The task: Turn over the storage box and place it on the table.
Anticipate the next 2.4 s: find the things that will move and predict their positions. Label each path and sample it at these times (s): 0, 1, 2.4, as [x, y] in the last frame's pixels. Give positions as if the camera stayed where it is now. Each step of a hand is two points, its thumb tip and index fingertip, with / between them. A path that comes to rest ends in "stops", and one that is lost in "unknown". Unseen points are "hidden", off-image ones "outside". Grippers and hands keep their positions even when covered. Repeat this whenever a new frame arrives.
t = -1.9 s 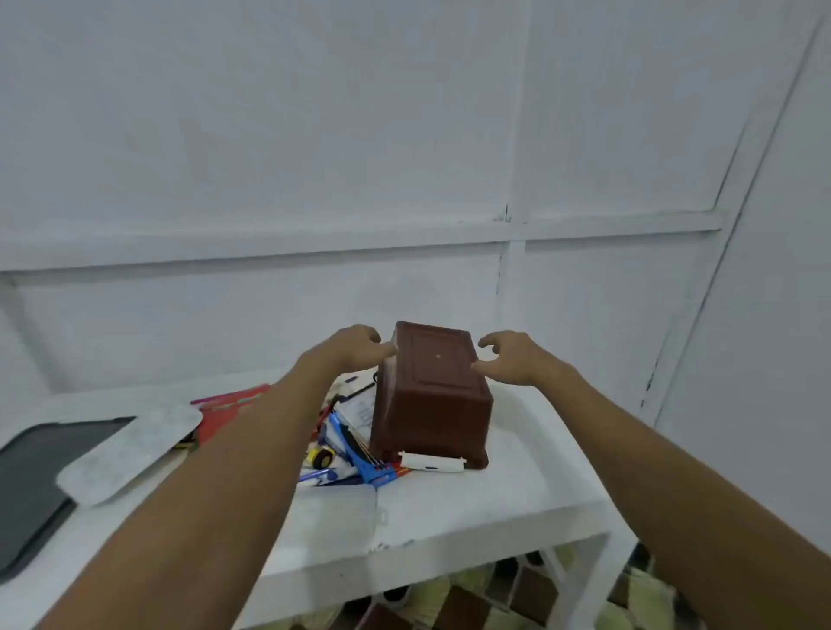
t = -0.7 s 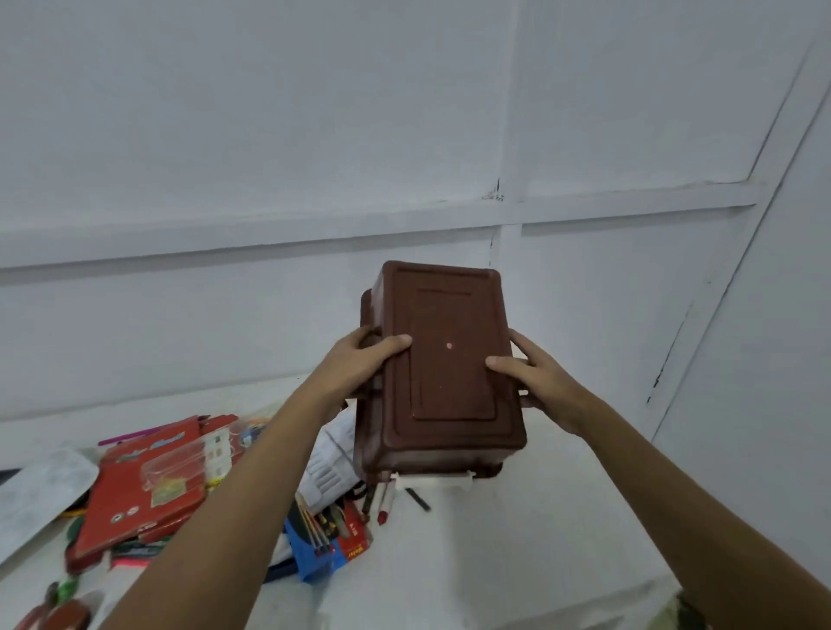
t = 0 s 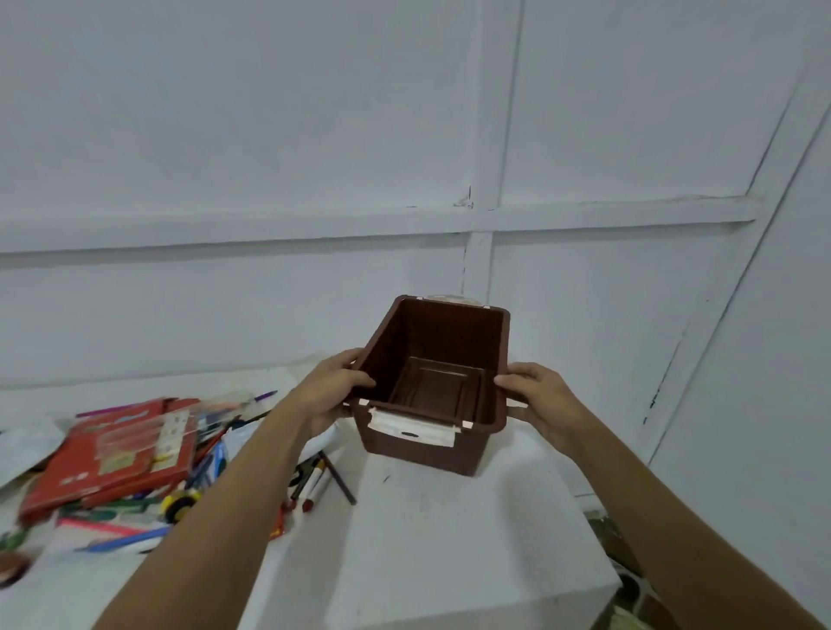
brown storage box: [432, 383] [455, 415] [447, 393]
left hand: [370, 385]/[385, 361] [417, 432]/[367, 412] [284, 408]/[266, 379]
right hand: [497, 379]/[494, 375] [513, 398]/[516, 358] [361, 401]/[377, 362]

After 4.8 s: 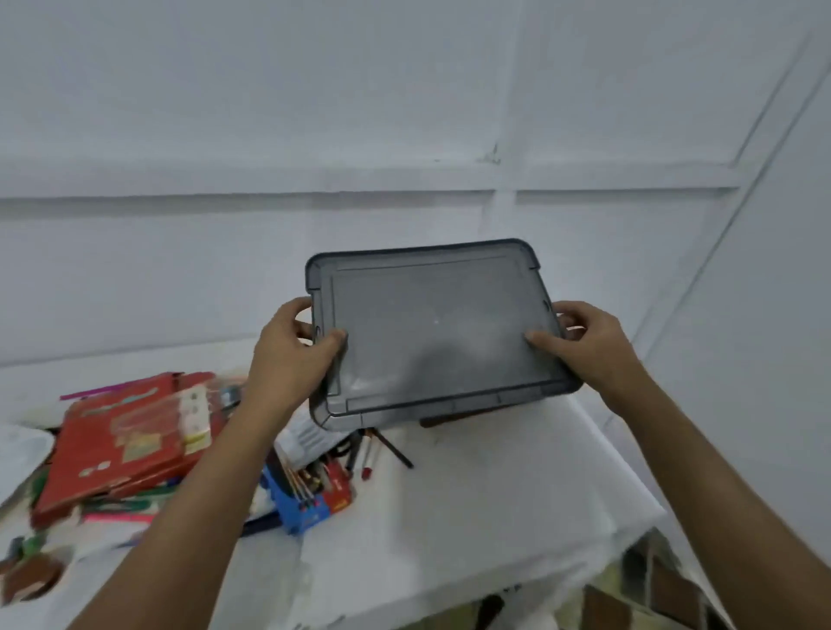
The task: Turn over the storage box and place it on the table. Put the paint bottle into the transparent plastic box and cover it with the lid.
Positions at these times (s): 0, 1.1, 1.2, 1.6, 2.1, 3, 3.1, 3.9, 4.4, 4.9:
gray storage box lid: [439, 333] [511, 482] [511, 481] [516, 472] [531, 470] stops
transparent plastic box: [97, 585] [97, 585] [97, 585] [97, 585] [97, 585] [258, 552] [251, 544] [242, 573] stops
left hand: [341, 325]/[317, 295] [458, 485]/[443, 477] [460, 483]/[446, 477] [465, 472]/[451, 468] [368, 458]/[345, 441] [74, 596]/[51, 586] [47, 601]/[16, 586] outside outside/[9, 604] [37, 469]/[23, 472]
right hand: [526, 333]/[541, 315] [600, 477]/[608, 453] [600, 475]/[608, 453] [598, 469]/[609, 446] [466, 471]/[465, 431] [237, 585]/[281, 541] [227, 578]/[267, 534] [254, 604]/[268, 555] [249, 593]/[279, 533] [163, 441]/[183, 434]

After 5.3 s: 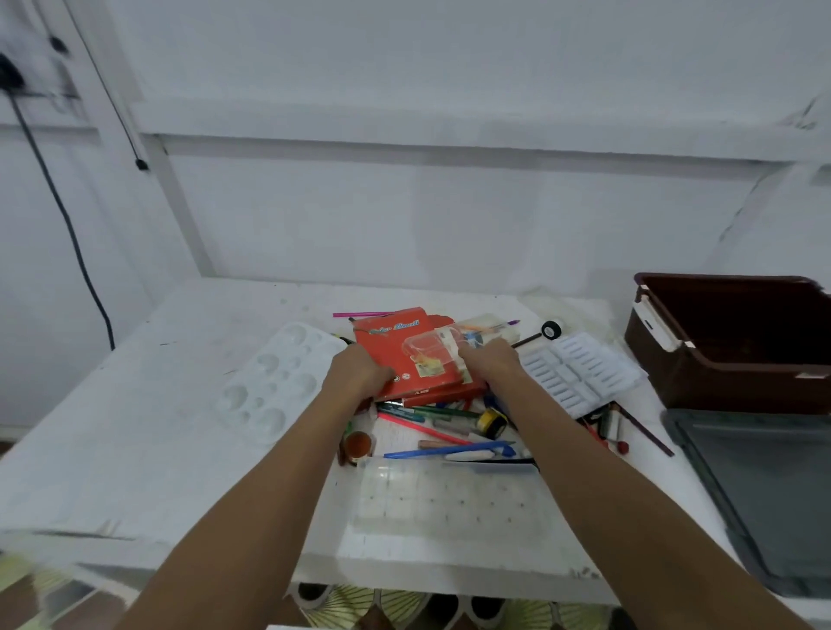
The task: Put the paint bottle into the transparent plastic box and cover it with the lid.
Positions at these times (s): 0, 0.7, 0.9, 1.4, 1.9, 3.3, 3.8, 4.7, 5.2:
red color pencil boxes: [413, 355] [423, 354] [423, 349] [312, 306] [140, 377] [137, 358] stops
translucent plastic lid: [452, 343] [472, 342] [478, 340] [373, 302] [240, 330] [250, 373] stops
white paint palette: [277, 383] [277, 383] [277, 383] [277, 383] [277, 383] [324, 370] [327, 376] [231, 363] [165, 400]
left hand: [394, 367]/[378, 366] [426, 367]/[407, 364] [426, 358]/[408, 358] [276, 318]/[273, 312] [74, 402]/[81, 389] [249, 419]/[253, 421] [230, 437]/[232, 436] [136, 422]/[139, 407] [83, 448]/[55, 451]
right hand: [464, 346]/[482, 355] [477, 343]/[485, 351] [484, 347]/[482, 352] [387, 316]/[371, 319] [253, 338]/[262, 327] [361, 337]/[362, 347] [366, 336]/[364, 349] [260, 335]/[269, 343] [234, 371]/[249, 349]

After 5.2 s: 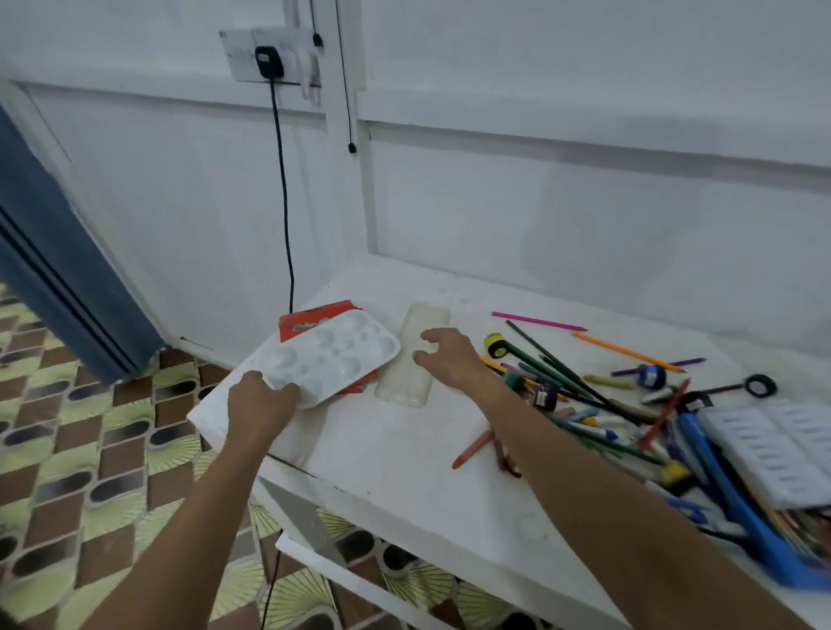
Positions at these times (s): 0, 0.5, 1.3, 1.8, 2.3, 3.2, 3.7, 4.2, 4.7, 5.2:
white paint palette: [327, 357] [314, 401] stops
white ribbed plastic tray: [776, 448] [776, 448] [728, 441] [629, 391] [573, 387] [297, 354] [307, 357] [297, 356] stops
blue and red pencil box: [760, 520] [760, 520] [760, 520] [766, 508] [768, 477] [361, 340] stops
clear plastic cover: [776, 370] [776, 370] [776, 370] [776, 370] [776, 370] [776, 370] [776, 370] [776, 370] [776, 370] [794, 340]
left hand: [293, 388]/[271, 384] [616, 401]/[604, 383] [786, 439]/[725, 418] [668, 396]/[638, 388] [581, 386]/[577, 385] [259, 347]/[256, 360] [279, 348]/[252, 352] [522, 368]/[507, 351] [610, 400]/[585, 376] [600, 397]/[583, 382]
right hand: [414, 352]/[424, 333] [731, 430]/[733, 409] outside [770, 492]/[810, 497] [744, 477]/[773, 471] [333, 341]/[373, 324] [383, 322]/[401, 320] [674, 373]/[677, 363] [803, 418]/outside [804, 380]/outside

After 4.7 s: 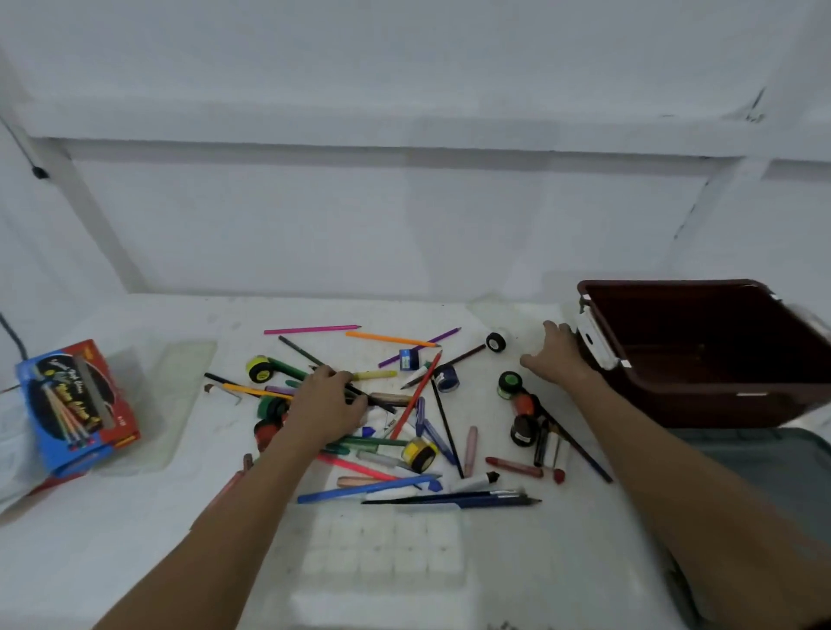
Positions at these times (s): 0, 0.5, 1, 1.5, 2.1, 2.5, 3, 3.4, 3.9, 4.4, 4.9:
clear plastic cover: [509, 322] [511, 296] [297, 335] [172, 376] outside [9, 416] [2, 416] stops
red paint bottle: [266, 434] [266, 434] [266, 434] [266, 434] [266, 434] [266, 434] [266, 434] [268, 437] [258, 440] [261, 496] [274, 521]
purple paint bottle: [303, 413] [303, 413] [303, 413] [303, 413] [303, 413] [303, 413] [303, 413] [303, 413] [297, 416] [305, 505] [303, 528]
left hand: [364, 394]/[348, 375] [357, 393]/[346, 381] [229, 429]/[218, 407] [125, 525]/[120, 505] [84, 548]/[84, 519] [82, 545]/[83, 518] [166, 498]/[175, 474] [266, 423]/[248, 425] [268, 427]/[253, 440] [268, 522]/[279, 483] [282, 539]/[281, 510]
right hand: [519, 361]/[545, 329] [512, 330]/[543, 313] [313, 383]/[338, 344] [165, 416]/[220, 397] outside/[43, 397] [27, 456]/[66, 393] [269, 447]/[278, 421] [318, 429]/[320, 403] [292, 427]/[295, 413] [288, 529]/[299, 480] [294, 538]/[291, 508]

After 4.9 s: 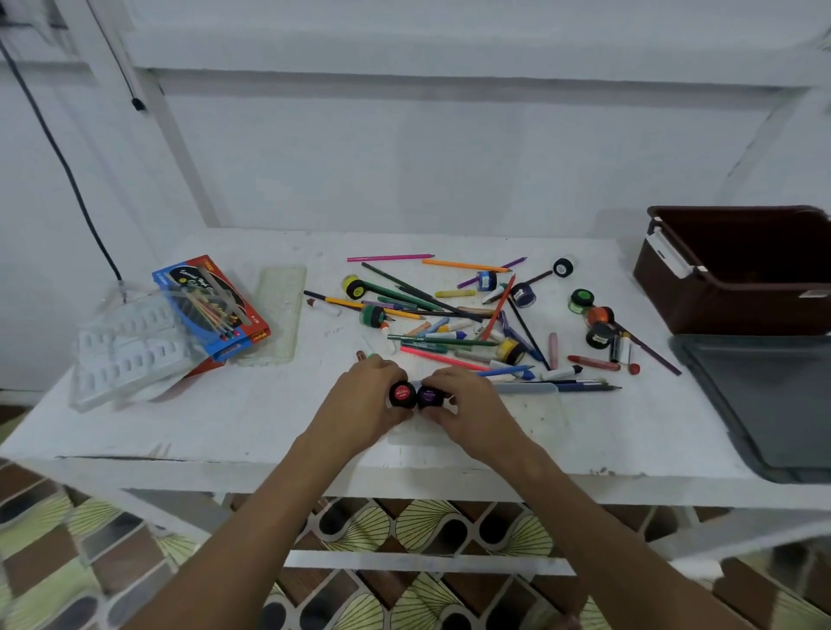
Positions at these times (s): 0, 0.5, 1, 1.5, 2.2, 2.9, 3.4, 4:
brown paint bottle: [387, 374] [387, 374] [387, 374] [387, 374] [371, 360] [402, 392] [402, 412] [401, 416]
dark green paint bottle: [373, 316] [373, 316] [373, 316] [373, 316] [374, 306] [437, 403] [432, 417] [430, 417]
left hand: [414, 405]/[408, 385] [414, 398]/[406, 378] [414, 400]/[410, 386] [373, 388]/[389, 346] [375, 367]/[373, 354] [411, 408]/[405, 389] [408, 425]/[409, 405] [403, 424]/[407, 411]
right hand: [424, 404]/[417, 383] [430, 403]/[428, 379] [426, 402]/[426, 380] [390, 325]/[389, 304] [377, 318]/[379, 311] [435, 417]/[428, 389] [434, 424]/[427, 387] [427, 412]/[429, 395]

